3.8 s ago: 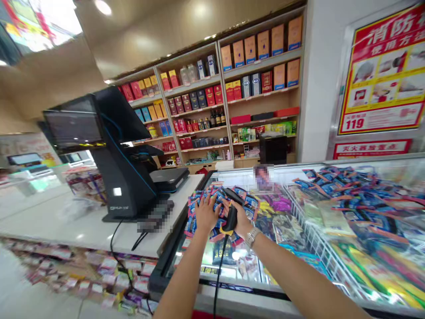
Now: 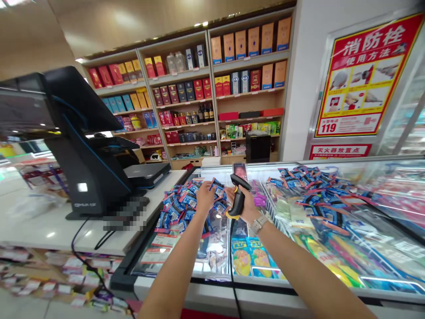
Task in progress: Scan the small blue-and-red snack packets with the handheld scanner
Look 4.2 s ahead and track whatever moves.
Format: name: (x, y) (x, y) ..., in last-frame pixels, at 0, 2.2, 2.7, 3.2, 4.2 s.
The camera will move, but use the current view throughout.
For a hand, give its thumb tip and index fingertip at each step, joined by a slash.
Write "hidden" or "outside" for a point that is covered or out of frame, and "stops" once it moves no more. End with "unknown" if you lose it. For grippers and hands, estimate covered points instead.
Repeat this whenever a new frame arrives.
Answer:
black and yellow barcode scanner: (238, 197) (295, 198) (269, 200) (265, 203) (204, 204)
blue-and-red snack packet: hidden (265, 192) (241, 194) (240, 194) (188, 195)
left hand: (215, 188)/(214, 184) (264, 194)/(258, 194) (240, 192)/(236, 195) (239, 193)/(236, 196) (194, 198)/(194, 190)
right hand: (237, 186)/(235, 189) (292, 186)/(290, 190) (260, 200)/(265, 207) (261, 204)/(264, 211) (202, 193)/(200, 193)

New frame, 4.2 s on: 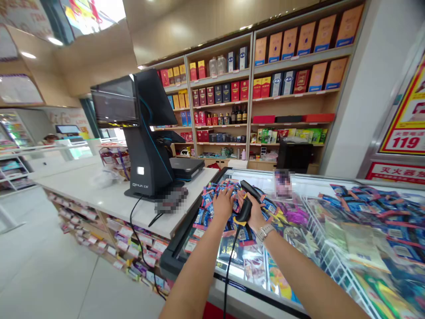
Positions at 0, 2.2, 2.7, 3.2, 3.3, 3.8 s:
black and yellow barcode scanner: (246, 204) (337, 213) (333, 219) (339, 222) (335, 219) (262, 213)
blue-and-red snack packet: hidden (297, 203) (292, 200) (294, 205) (290, 205) (243, 199)
left hand: (234, 195)/(234, 188) (299, 203)/(285, 206) (291, 199)/(281, 206) (289, 200)/(287, 204) (283, 198)/(282, 201) (241, 204)/(241, 194)
right hand: (245, 192)/(243, 192) (332, 199)/(325, 204) (323, 219)/(328, 225) (331, 210)/(326, 212) (327, 207)/(323, 208) (263, 201)/(260, 203)

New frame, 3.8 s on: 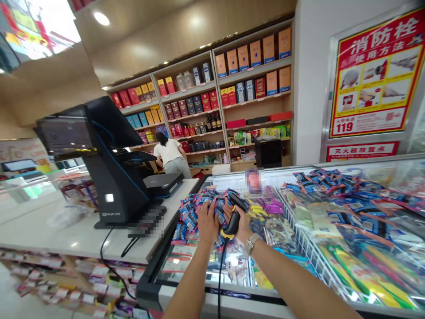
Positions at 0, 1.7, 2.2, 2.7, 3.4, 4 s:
black and yellow barcode scanner: (234, 215) (361, 218) (325, 210) (286, 214) (275, 213) (220, 225)
blue-and-red snack packet: hidden (341, 205) (295, 205) (273, 203) (242, 198) (200, 216)
left hand: (216, 211)/(215, 201) (337, 212)/(341, 203) (300, 208)/(293, 202) unknown
right hand: (233, 204)/(231, 206) (363, 203)/(352, 205) (322, 196)/(320, 203) (277, 215)/(282, 221) (273, 199)/(266, 201) (219, 211)/(214, 215)

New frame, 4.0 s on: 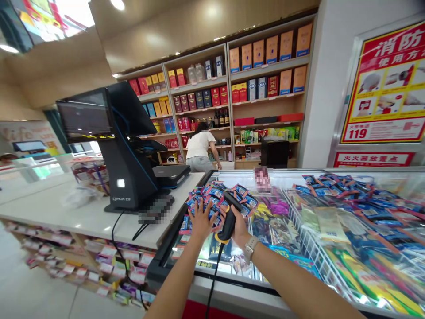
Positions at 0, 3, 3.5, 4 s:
black and yellow barcode scanner: (230, 218) (313, 209) (307, 210) (294, 208)
blue-and-red snack packet: hidden (279, 197) (270, 195) (262, 193)
left hand: (214, 214)/(211, 202) (279, 198)/(275, 201) unknown
right hand: (230, 204)/(224, 208) (307, 199)/(305, 200) (298, 213)/(305, 220) (288, 194)/(284, 196)

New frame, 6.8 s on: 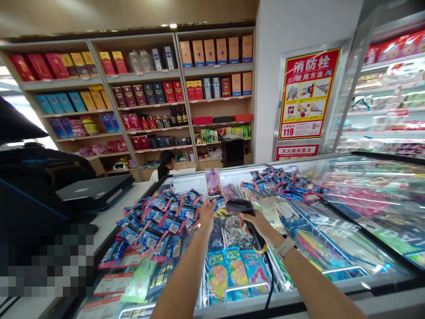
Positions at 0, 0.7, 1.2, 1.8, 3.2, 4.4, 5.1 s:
black and yellow barcode scanner: (246, 215) (245, 217) (191, 218) (173, 228) hidden (243, 210) (246, 212)
blue-and-red snack packet: (218, 203) (218, 204) (168, 213) (159, 222) hidden hidden hidden
blue-and-red snack packet: hidden hidden hidden hidden (294, 187) (229, 205) (226, 206)
left hand: (217, 198)/(214, 203) (216, 199)/(211, 209) (164, 207)/(164, 202) (156, 217)/(157, 212) (294, 194)/(294, 185) (221, 208)/(225, 207) (225, 209)/(218, 206)
right hand: (238, 213)/(238, 218) (237, 213)/(238, 220) (191, 203)/(185, 206) (173, 213)/(169, 217) unknown

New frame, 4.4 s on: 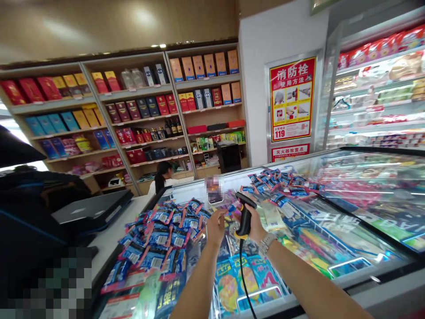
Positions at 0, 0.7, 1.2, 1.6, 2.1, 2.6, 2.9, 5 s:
black and yellow barcode scanner: (246, 214) (249, 216) (247, 218) (249, 220) (246, 221) (231, 221) (190, 237) (276, 205)
blue-and-red snack packet: (231, 210) (228, 212) (227, 212) (218, 207) (219, 208) (209, 217) (168, 232) hidden
left hand: (224, 214)/(227, 213) (228, 214)/(220, 212) (227, 213)/(224, 212) (216, 211)/(215, 213) (217, 212)/(216, 212) (195, 211)/(196, 214) (166, 232)/(165, 223) unknown
right hand: (245, 204)/(245, 207) (247, 208)/(243, 209) (244, 209)/(238, 207) (241, 215)/(241, 218) (239, 220)/(244, 227) (227, 209)/(223, 210) (189, 223)/(184, 225) (272, 193)/(268, 198)

